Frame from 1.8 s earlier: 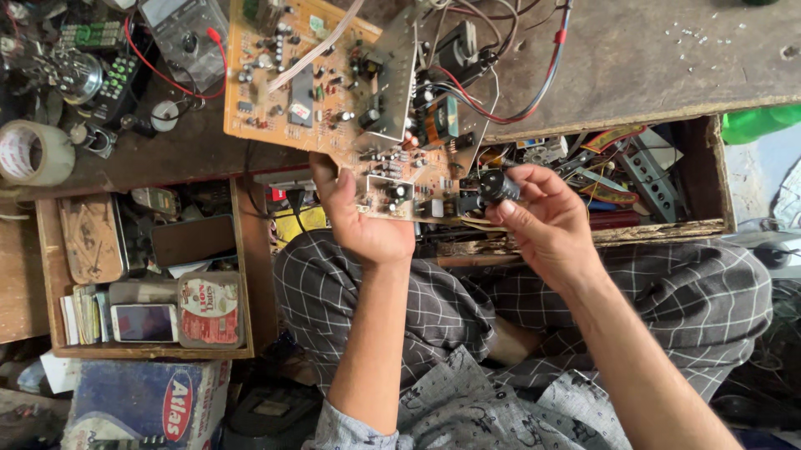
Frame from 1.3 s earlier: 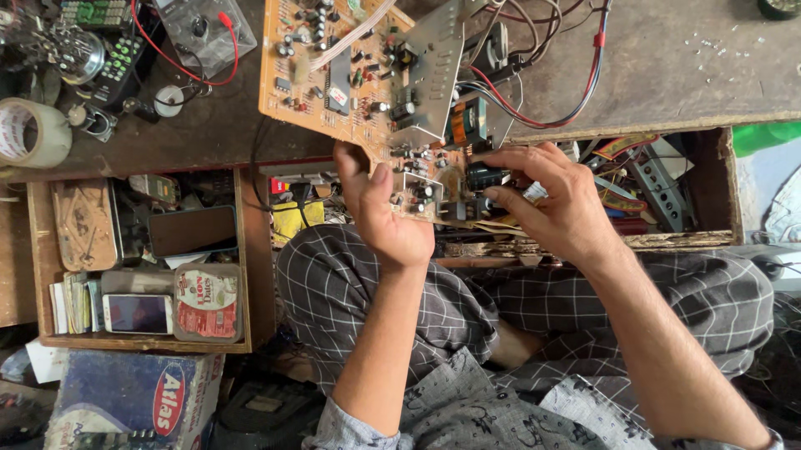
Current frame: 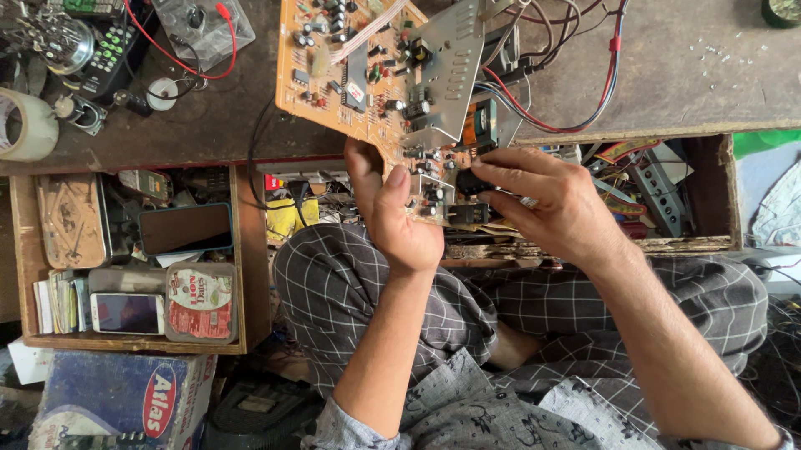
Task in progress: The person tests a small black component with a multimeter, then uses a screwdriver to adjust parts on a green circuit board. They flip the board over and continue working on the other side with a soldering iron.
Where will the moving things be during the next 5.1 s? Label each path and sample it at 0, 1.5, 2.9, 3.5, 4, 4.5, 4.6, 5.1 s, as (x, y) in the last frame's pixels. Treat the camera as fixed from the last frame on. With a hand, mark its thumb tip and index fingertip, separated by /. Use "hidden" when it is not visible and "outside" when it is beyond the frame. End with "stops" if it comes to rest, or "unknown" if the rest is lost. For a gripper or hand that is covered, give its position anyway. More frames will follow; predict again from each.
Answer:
green and tan circuit board: (382, 94) (351, 118) (557, 57) (564, 54) (561, 49) (576, 70) (579, 77) (541, 65)
black cylindrical capacitor: (474, 181) (445, 196) hidden hidden hidden hidden hidden hidden
left hand: (400, 174)/(375, 117) (402, 229)/(349, 170) (464, 122)/(474, 109) (468, 94)/(481, 91) (464, 80)/(478, 80) (483, 101)/(490, 93) (487, 106)/(492, 98) (447, 117)/(453, 106)
right hand: (487, 203)/(475, 168) (439, 248)/(454, 196) (494, 159)/(489, 140) (534, 172)/(534, 159) (641, 155)/(662, 121) (766, 287)/(785, 266) (741, 283)/(757, 260) (550, 218)/(528, 213)

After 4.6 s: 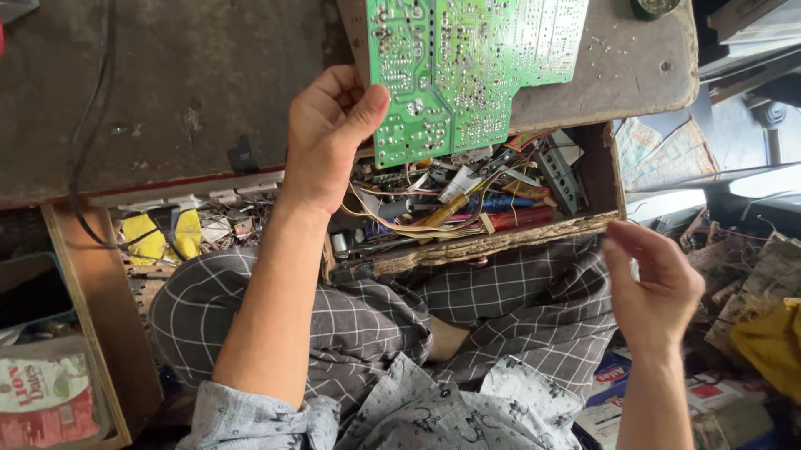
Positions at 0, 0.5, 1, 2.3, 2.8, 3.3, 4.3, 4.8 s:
green and tan circuit board: (471, 60) (431, 46) (445, 32) (402, 53) (394, 62) (396, 62) (452, 27) (463, 25)
yellow-handled screwdriver: (458, 202) (458, 202) (466, 214) outside outside outside (537, 186) (426, 189)
left hand: (381, 93)/(382, 82) (336, 108)/(340, 92) (353, 95)/(359, 85) (311, 119)/(320, 101) (303, 125)/(314, 108) (308, 128)/(315, 108) (359, 91)/(362, 85) (369, 88)/(372, 80)
right hand: (606, 240)/(615, 220) (449, 199)/(429, 196) (471, 210)/(458, 192) (684, 1)/outside outside outside (530, 175)/(537, 152) (442, 180)/(452, 157)

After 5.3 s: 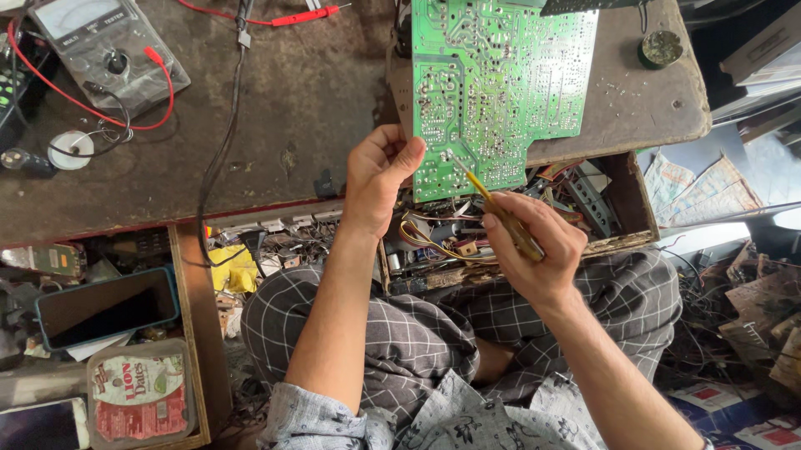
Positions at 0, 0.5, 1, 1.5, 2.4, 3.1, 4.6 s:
yellow-handled screwdriver: (496, 207) (507, 186) (489, 185) (491, 191) (483, 196) (481, 198) (470, 215)
right hand: (492, 216)/(503, 195) (517, 208)/(529, 178) (501, 202)/(502, 181) (508, 206)/(504, 188) (502, 212)/(492, 194) (501, 213)/(490, 194) (484, 237)/(479, 212)

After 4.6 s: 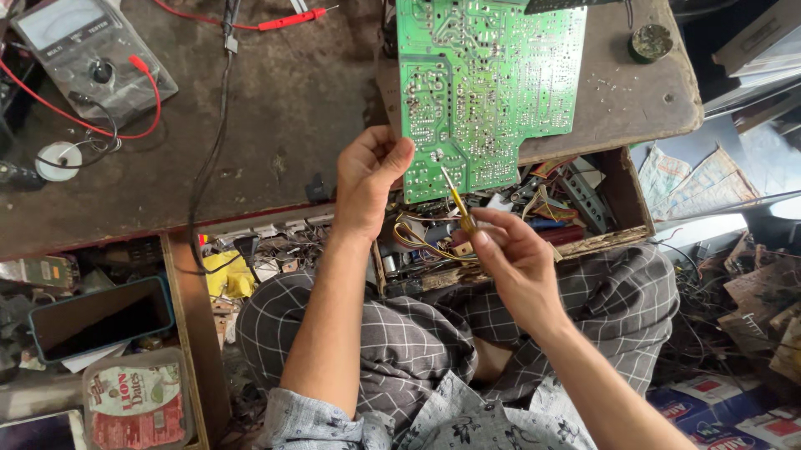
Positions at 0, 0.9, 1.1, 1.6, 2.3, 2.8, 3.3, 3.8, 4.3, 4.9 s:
green and tan circuit board: (486, 87) (490, 87) (486, 91) (437, 110) (431, 88) (444, 99) (449, 92) (463, 103) (472, 106) (454, 92)
yellow-handled screwdriver: (464, 216) (458, 210) (504, 234) hidden hidden hidden hidden hidden hidden hidden
wooden drawer full of tools: (508, 225) (508, 225) (508, 225) (513, 225) (507, 187) (538, 181) stops
yellow soldering iron: hidden hidden hidden hidden hidden hidden (736, 194) outside (757, 65) (735, 104)
left hand: (407, 143)/(409, 136) (412, 143)/(415, 136) (408, 142)/(409, 137) (396, 182)/(388, 173) (373, 148)/(373, 141) (394, 158)/(393, 154) (395, 144)/(394, 140) (403, 159)/(405, 153) (415, 163)/(416, 154) (413, 166)/(409, 158)
right hand: (479, 238)/(473, 212) (467, 239)/(466, 215) (519, 248)/(512, 226) (466, 291)/(553, 263) (420, 195)/(419, 184) (414, 206)/(408, 219) (730, 244)/(744, 194) outside (777, 53)/(769, 51) (765, 92)/(751, 91)

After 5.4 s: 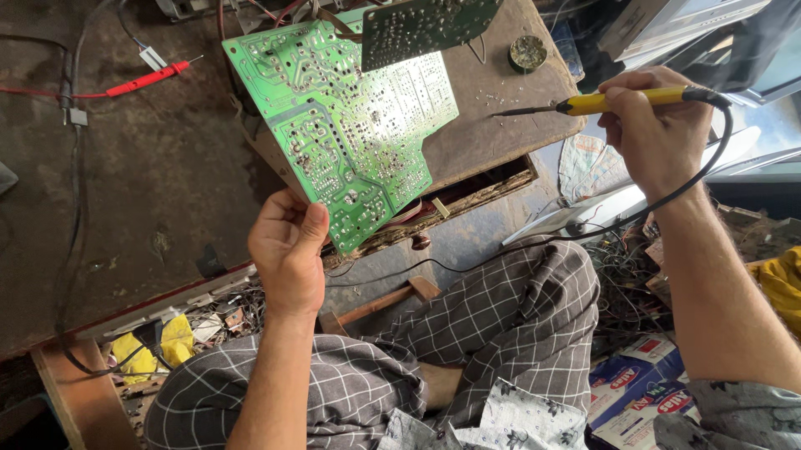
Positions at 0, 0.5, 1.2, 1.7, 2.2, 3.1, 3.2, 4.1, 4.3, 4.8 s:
yellow soldering iron: (598, 103) (592, 96) (610, 112) (608, 113) (629, 74) (603, 119) (569, 159) (442, 240) (438, 239) (429, 259)
left hand: (320, 206)/(316, 194) (319, 206)/(317, 193) (319, 206)/(317, 193) (318, 207)/(315, 192) (319, 208)/(313, 193) (317, 211)/(312, 199) (320, 207)/(316, 198) (298, 200)/(303, 196) stops
right hand: (620, 91)/(608, 90) (615, 84)/(603, 83) (642, 95)/(629, 98) (641, 95)/(629, 99) (668, 63)/(651, 74) (649, 130)/(632, 139) (611, 175)/(592, 178) (485, 246)/(469, 243) (481, 246)/(465, 242) (466, 279)/(457, 267)

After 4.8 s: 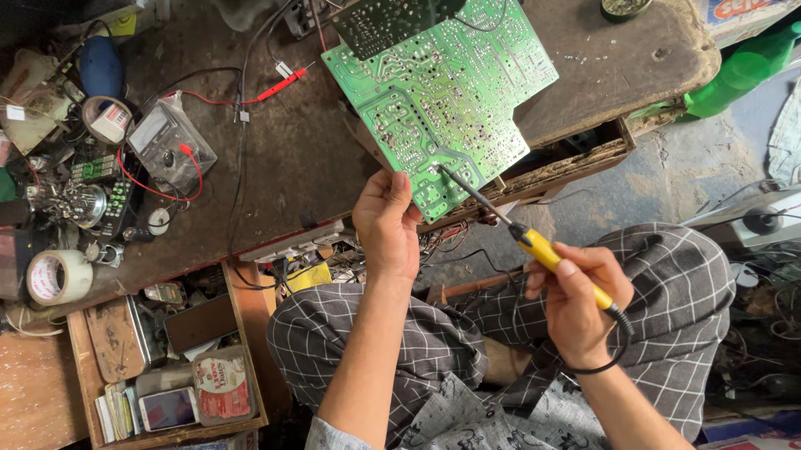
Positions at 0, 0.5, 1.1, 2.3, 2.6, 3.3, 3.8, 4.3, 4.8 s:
right hand: (570, 265)/(561, 251) (558, 261)/(544, 256) (568, 250)/(548, 243) (544, 266)/(545, 251) (541, 267)/(541, 246) (542, 266)/(543, 246) (553, 256)/(551, 238) (562, 242)/(541, 234) (559, 247)/(537, 242)

